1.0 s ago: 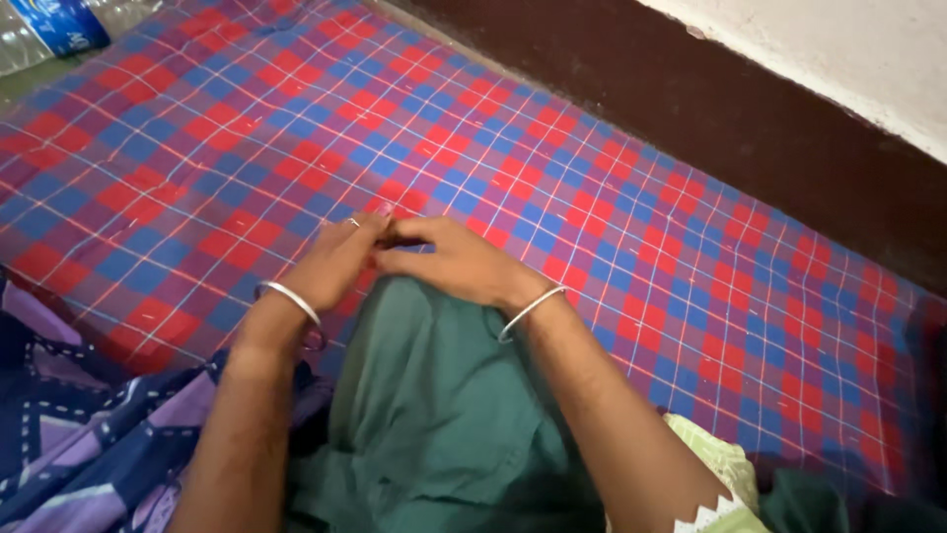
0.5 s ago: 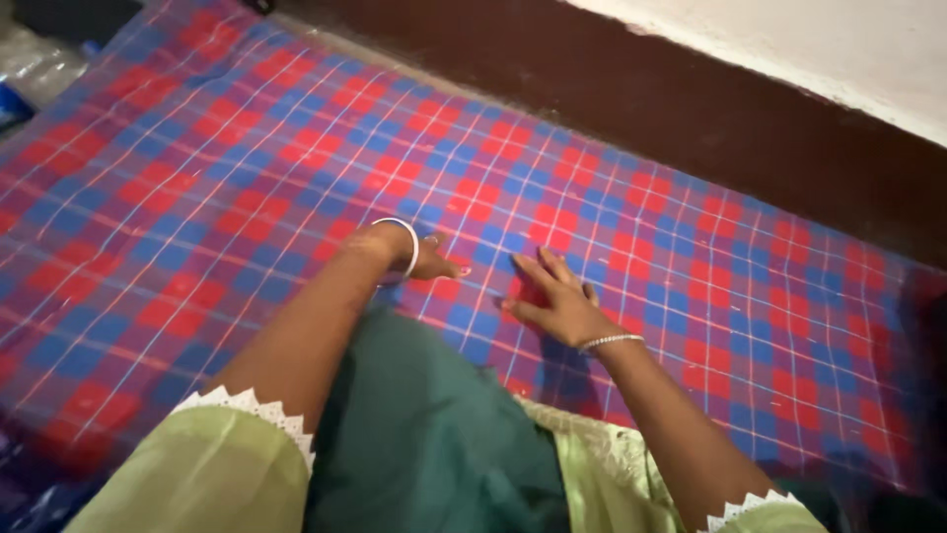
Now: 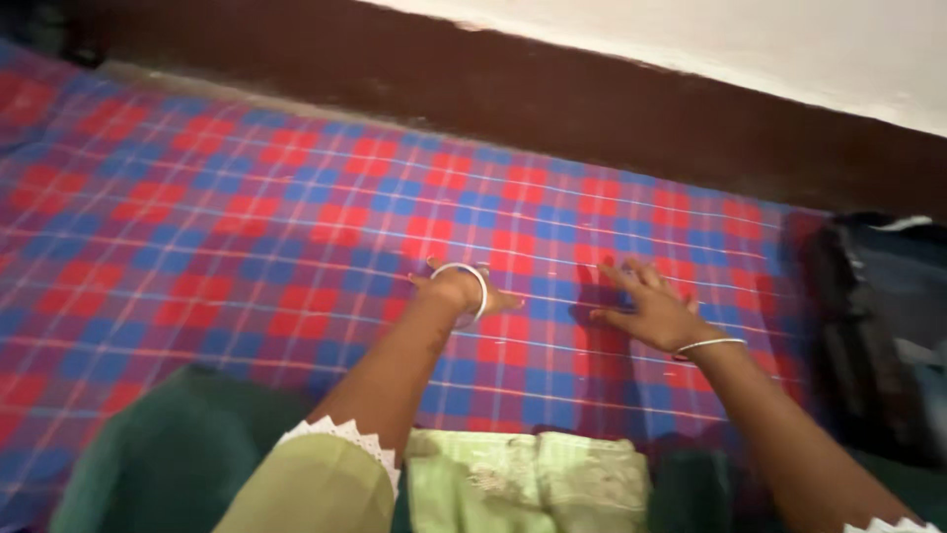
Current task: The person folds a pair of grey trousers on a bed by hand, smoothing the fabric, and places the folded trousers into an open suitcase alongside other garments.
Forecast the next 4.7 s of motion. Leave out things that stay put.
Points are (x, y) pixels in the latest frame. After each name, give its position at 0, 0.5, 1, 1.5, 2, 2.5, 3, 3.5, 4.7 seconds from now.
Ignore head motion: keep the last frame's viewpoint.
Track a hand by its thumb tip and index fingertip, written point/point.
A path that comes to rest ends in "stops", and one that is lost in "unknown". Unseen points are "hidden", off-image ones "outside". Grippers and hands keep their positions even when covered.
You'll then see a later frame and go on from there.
left hand: (523, 304)/(484, 276) (853, 309)/(800, 268) outside outside outside outside outside outside outside
right hand: (595, 319)/(602, 265) (901, 314)/(937, 247) outside outside outside outside outside outside outside

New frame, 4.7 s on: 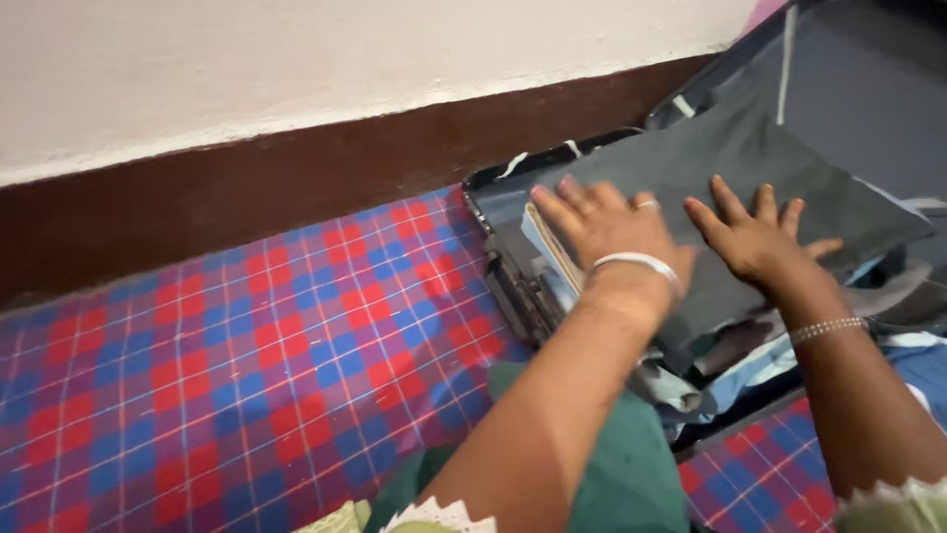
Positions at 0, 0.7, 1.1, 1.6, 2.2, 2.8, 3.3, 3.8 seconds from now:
folded grey trousers: (718, 215) (705, 218) (702, 214) (710, 217) (696, 212) (720, 207) (718, 210) (683, 224)
left hand: (702, 260)/(644, 203) (764, 343)/(727, 245) (768, 343)/(735, 260) (709, 298)/(698, 240) (693, 278)/(677, 233) (736, 327)/(684, 231) (675, 325)/(639, 235) (310, 357)/(250, 287)
right hand: (688, 215)/(714, 183) (660, 139)/(680, 104) (689, 150)/(705, 113) (693, 194)/(726, 159) (666, 170)/(701, 143) (709, 252)/(717, 210) (706, 248)/(724, 217) (505, 281)/(538, 210)

